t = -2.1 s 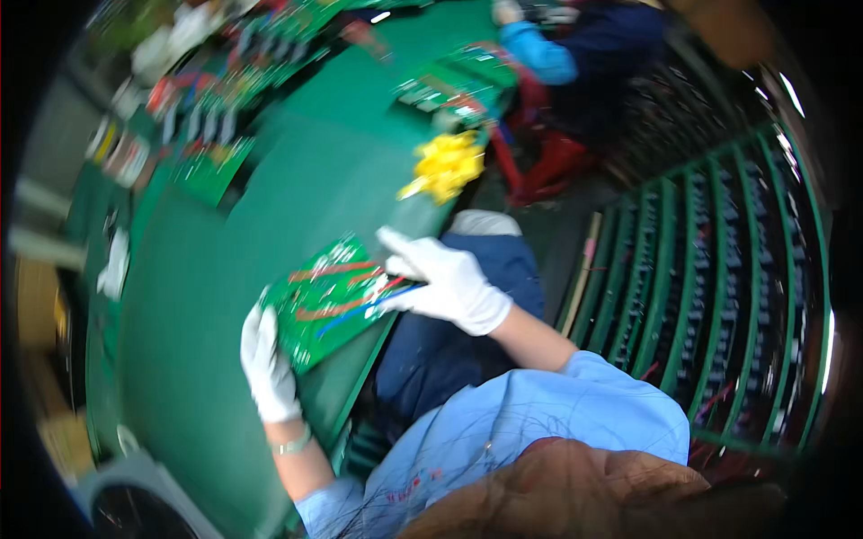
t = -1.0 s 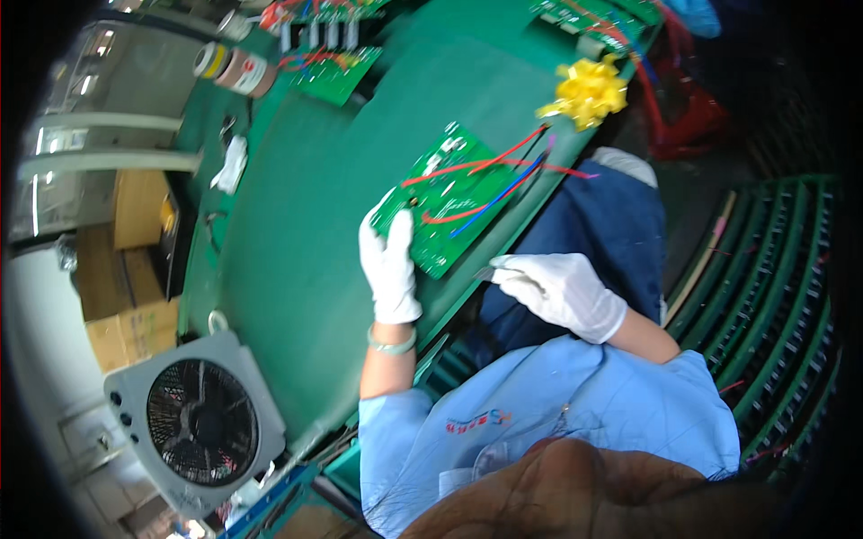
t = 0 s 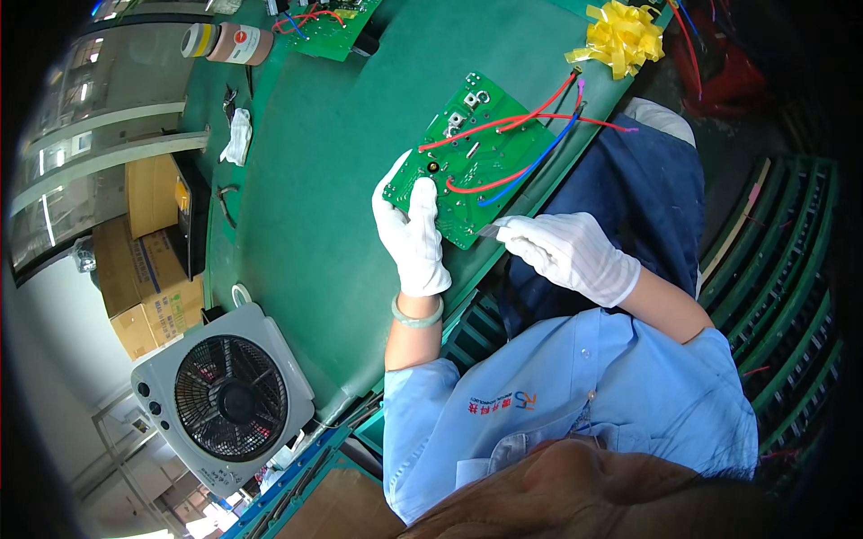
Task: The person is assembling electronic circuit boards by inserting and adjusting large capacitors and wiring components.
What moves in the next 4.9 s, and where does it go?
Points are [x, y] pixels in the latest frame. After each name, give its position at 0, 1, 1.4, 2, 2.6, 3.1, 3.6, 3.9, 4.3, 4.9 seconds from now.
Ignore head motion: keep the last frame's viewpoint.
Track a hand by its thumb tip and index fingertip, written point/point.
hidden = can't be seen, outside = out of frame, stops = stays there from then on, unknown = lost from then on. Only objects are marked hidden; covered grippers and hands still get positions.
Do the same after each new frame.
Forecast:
green circuit board with capacitors and red and blue wires: [469, 159] [470, 160] [475, 163] [475, 165] [475, 163] [472, 164] [454, 152] [461, 147] [464, 145] [457, 141]
small flat metal blade: [489, 232] [532, 225] [547, 223] [584, 210] [572, 205] [570, 204] [573, 206] [571, 209] stops
left hand: [424, 181]/[404, 164] [424, 182]/[403, 164] [401, 199]/[405, 171] [372, 214]/[415, 167] [370, 214]/[409, 169] [367, 213]/[402, 173] [386, 187]/[381, 155] [400, 199]/[420, 156] [420, 199]/[437, 163] [424, 198]/[426, 166]
right hand: [515, 246]/[511, 231] [518, 262]/[515, 246] [544, 239]/[556, 225] [575, 213]/[596, 213] [564, 214]/[566, 198] [562, 214]/[564, 199] [560, 215]/[559, 201] [558, 220]/[556, 205] [554, 223]/[553, 209] [557, 226]/[553, 211]

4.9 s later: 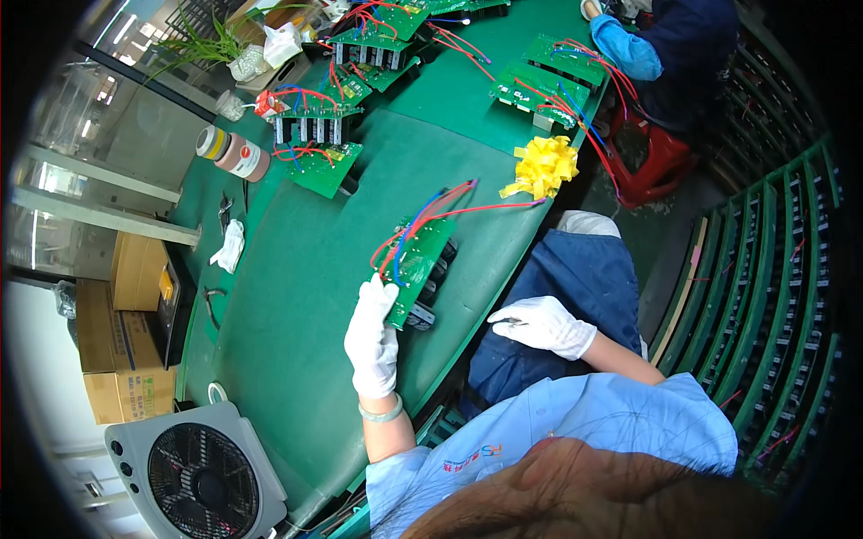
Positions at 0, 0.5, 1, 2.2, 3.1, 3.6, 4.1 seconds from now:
green circuit board with capacitors and red and blue wires: [417, 269] [365, 263] [368, 264] [362, 265] stops
small flat metal blade: [511, 321] [515, 318] [474, 216] [474, 233] stops
left hand: [391, 316]/[393, 290] [329, 301]/[331, 298] [344, 295]/[335, 286] [351, 307]/[330, 285] [349, 305]/[329, 286] [337, 302]/[333, 286] [338, 296]/[335, 285]
right hand: [501, 331]/[497, 320] [506, 328]/[501, 318] [459, 243]/[451, 236] [460, 263]/[451, 242] stops

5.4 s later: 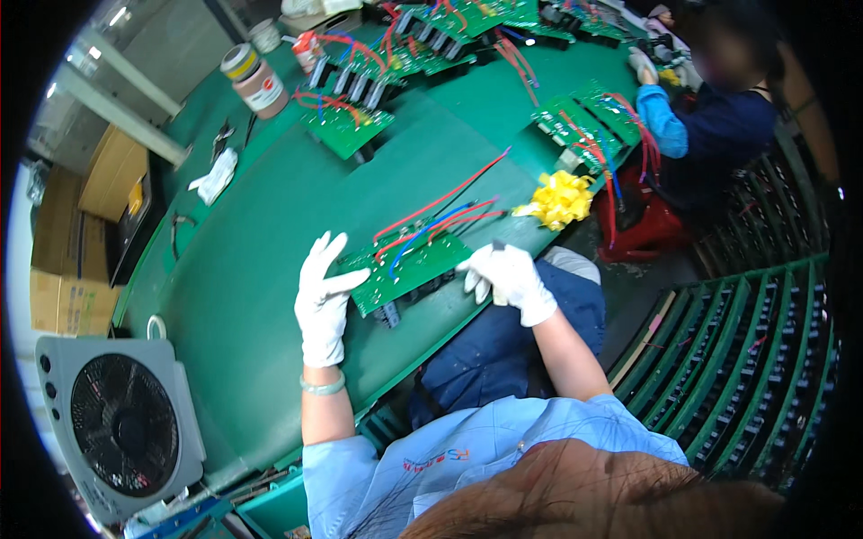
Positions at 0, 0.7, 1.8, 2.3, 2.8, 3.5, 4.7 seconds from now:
green circuit board with capacitors and red and blue wires: [402, 269] [403, 267] [386, 258] [377, 258] [387, 259] [388, 259] [401, 262]
left hand: [354, 288]/[366, 274] [357, 270]/[346, 240] [342, 260]/[324, 228] [344, 261]/[325, 228] [342, 261]/[325, 228] [342, 261]/[326, 229] [348, 261]/[342, 232]
right hand: [472, 262]/[462, 271] [430, 298]/[434, 228] [436, 283]/[445, 248] unknown

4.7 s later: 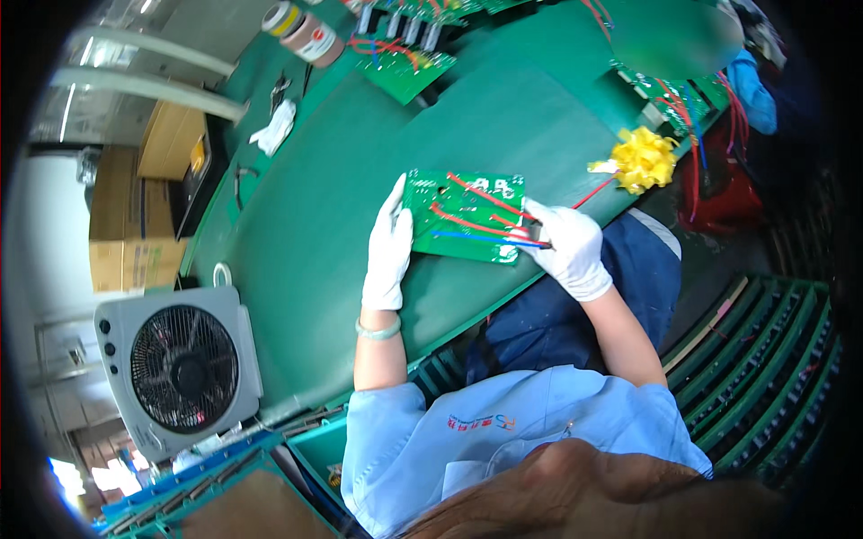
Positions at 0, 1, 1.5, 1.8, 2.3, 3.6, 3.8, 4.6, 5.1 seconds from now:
green circuit board with capacitors and red and blue wires: [464, 217] [473, 232] [473, 243] [472, 261] [471, 262] [465, 258] stops
left hand: [409, 213]/[403, 183] [411, 237]/[414, 214] [394, 246]/[407, 233] [395, 261]/[420, 248] [390, 262]/[413, 252] [386, 264]/[400, 252] stops
right hand: [519, 237]/[531, 203] [537, 258]/[545, 238] [534, 263]/[545, 241] [535, 271]/[543, 252] [536, 272]/[541, 252] [525, 274]/[535, 251] stops

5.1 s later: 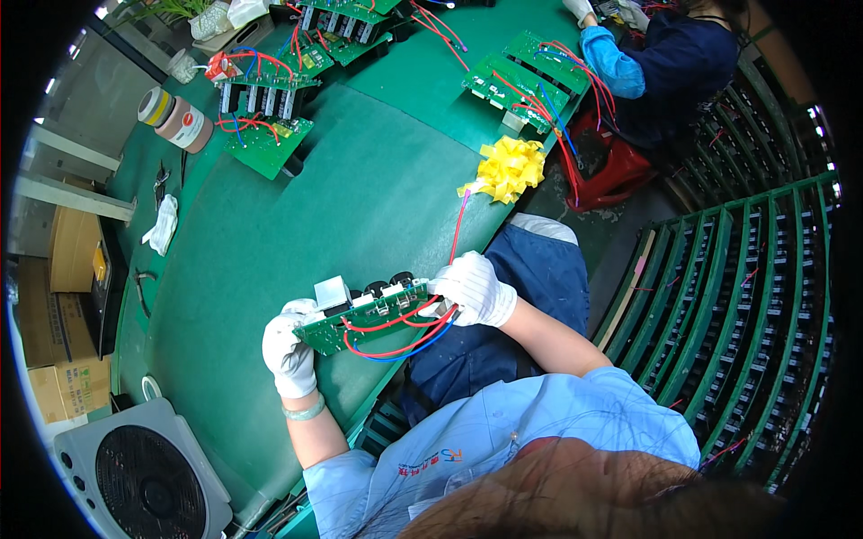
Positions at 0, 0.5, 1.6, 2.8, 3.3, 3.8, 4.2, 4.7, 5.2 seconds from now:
green circuit board with capacitors and red and blue wires: [364, 311] [364, 311] [363, 312] [361, 311] [367, 294] [370, 287] [368, 273] [369, 259] [370, 260]
left hand: [292, 337]/[305, 326] [291, 337]/[302, 327] [291, 338]/[304, 325] [280, 298]/[297, 268] [293, 293]/[310, 262] [293, 284]/[311, 261] [306, 283]/[309, 263] [317, 283]/[317, 266] [308, 282]/[305, 264]
right hand: [428, 310]/[429, 287] [428, 310]/[429, 287] [427, 311]/[428, 288] [431, 310]/[433, 300] [432, 301]/[442, 297] [435, 296]/[444, 293] [436, 292]/[437, 298] [437, 282]/[440, 281] [435, 282]/[442, 282]

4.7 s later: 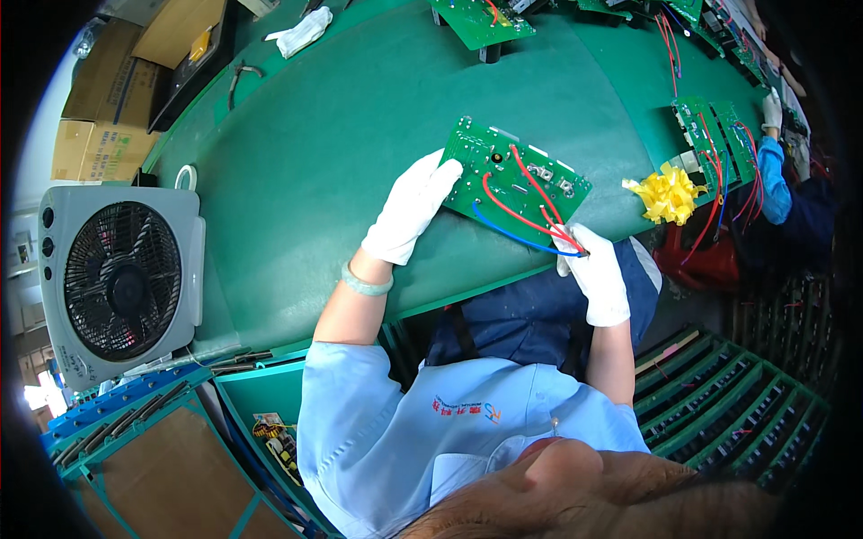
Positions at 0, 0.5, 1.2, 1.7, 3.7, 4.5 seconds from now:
left hand: [457, 167]/[458, 153] [445, 161]/[448, 143] [417, 140]/[429, 132] [454, 162]/[447, 134] [448, 165]/[457, 152] [451, 174]/[450, 170]

